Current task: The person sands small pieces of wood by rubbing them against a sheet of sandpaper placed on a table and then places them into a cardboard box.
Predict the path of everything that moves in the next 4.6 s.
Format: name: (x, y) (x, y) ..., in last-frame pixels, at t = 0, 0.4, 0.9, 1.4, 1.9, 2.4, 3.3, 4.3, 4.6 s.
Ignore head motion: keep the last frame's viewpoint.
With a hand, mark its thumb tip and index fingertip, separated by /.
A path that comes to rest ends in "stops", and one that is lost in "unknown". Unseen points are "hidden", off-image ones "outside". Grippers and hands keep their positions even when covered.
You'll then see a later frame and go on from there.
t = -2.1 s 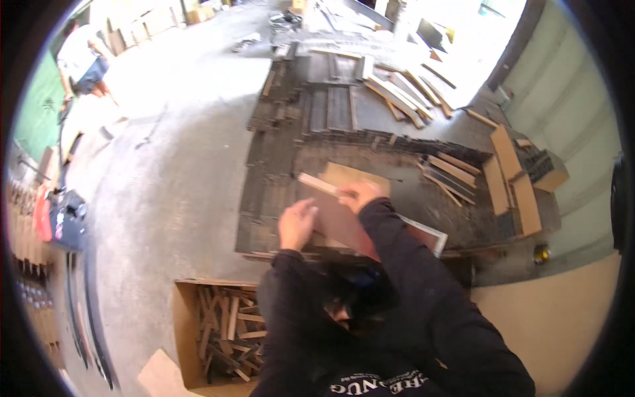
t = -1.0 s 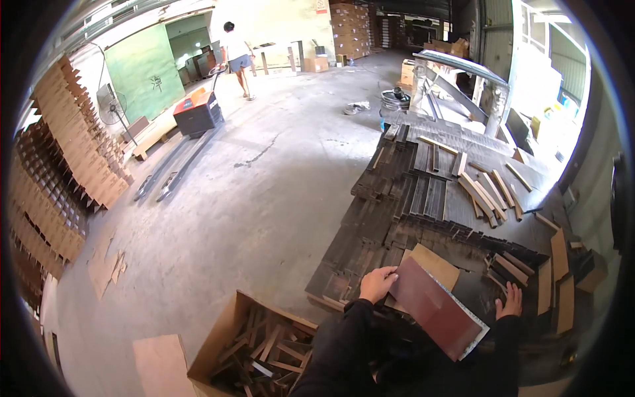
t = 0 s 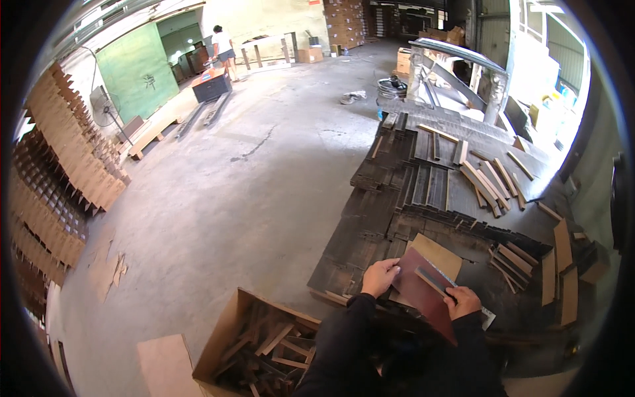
thin wooden strip: (435, 285) (437, 286) (439, 287) (447, 258) (435, 282) (419, 275) (440, 293) (444, 298) (393, 249)
right hand: (446, 299)/(449, 290) (446, 300)/(449, 291) (445, 299)/(448, 290) (451, 273)/(446, 269) (446, 294)/(447, 289) (436, 286)/(438, 282) (450, 302)/(452, 296) (454, 306)/(455, 303) (403, 267)/(402, 262)

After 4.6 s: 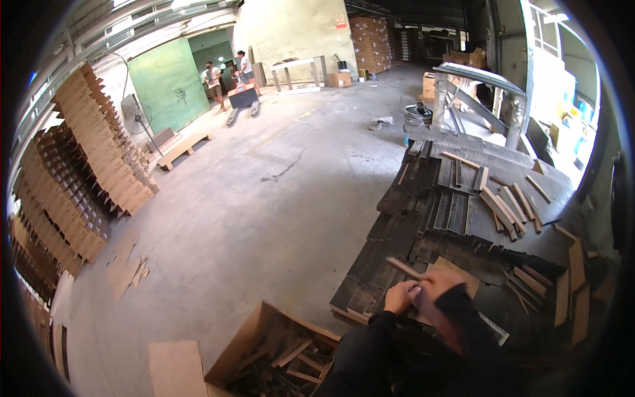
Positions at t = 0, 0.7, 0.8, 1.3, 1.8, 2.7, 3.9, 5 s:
reddish-brown sandpaper sheet: (444, 323) (452, 316) (455, 316) (455, 318) (456, 316) (452, 317) (439, 320) (443, 318)
thin wooden strip: hidden (512, 293) (512, 293) (515, 295) (515, 301) (483, 313) (435, 293) (440, 290)
right hand: (418, 288)/(417, 283) (515, 313)/(525, 298) (517, 309)/(526, 296) (522, 311)/(526, 307) (523, 312)/(525, 309) (497, 317)/(500, 314) (447, 307)/(450, 303) (450, 306)/(453, 303)

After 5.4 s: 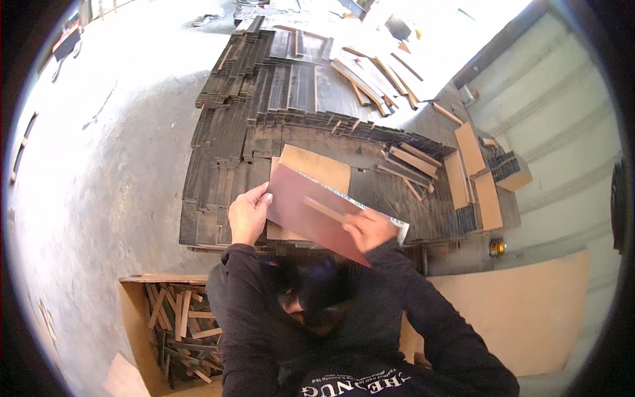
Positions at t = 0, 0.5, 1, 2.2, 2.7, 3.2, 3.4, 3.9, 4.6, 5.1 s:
reddish-brown sandpaper sheet: (324, 214) (329, 220) (331, 221) (310, 212) (314, 216) (317, 221) (308, 210) (339, 210) (345, 209) (332, 212)
thin wooden strip: (329, 211) (170, 314) hidden hidden hidden hidden hidden hidden hidden hidden
thin wooden strip: (401, 176) (401, 176) (401, 165) (263, 138) (348, 197) (297, 186) (259, 143) hidden hidden hidden
right hand: (344, 223)/(345, 217) (262, 215)/(263, 193) (408, 180)/(409, 174) (287, 155)/(286, 151) (353, 207)/(353, 193) (320, 199)/(317, 190) (278, 162)/(277, 155) (396, 169)/(392, 152) (422, 187)/(428, 174) (422, 196)/(430, 190)

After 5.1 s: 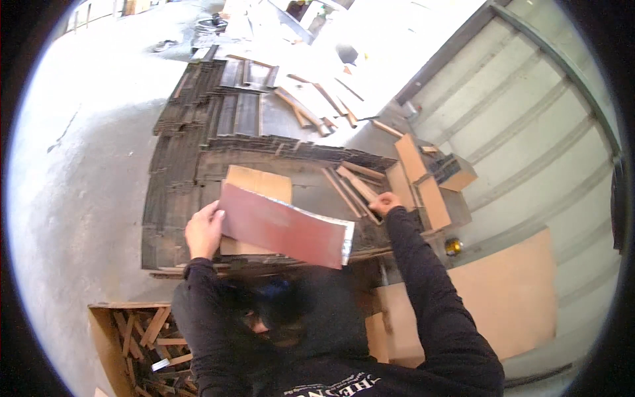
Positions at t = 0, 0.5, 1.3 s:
reddish-brown sandpaper sheet: (283, 226) (278, 228) (268, 226)
thin wooden strip: (359, 186) (273, 214) (233, 185)
right hand: (369, 206)/(377, 200) (288, 221)/(289, 215) (255, 197)/(257, 190)

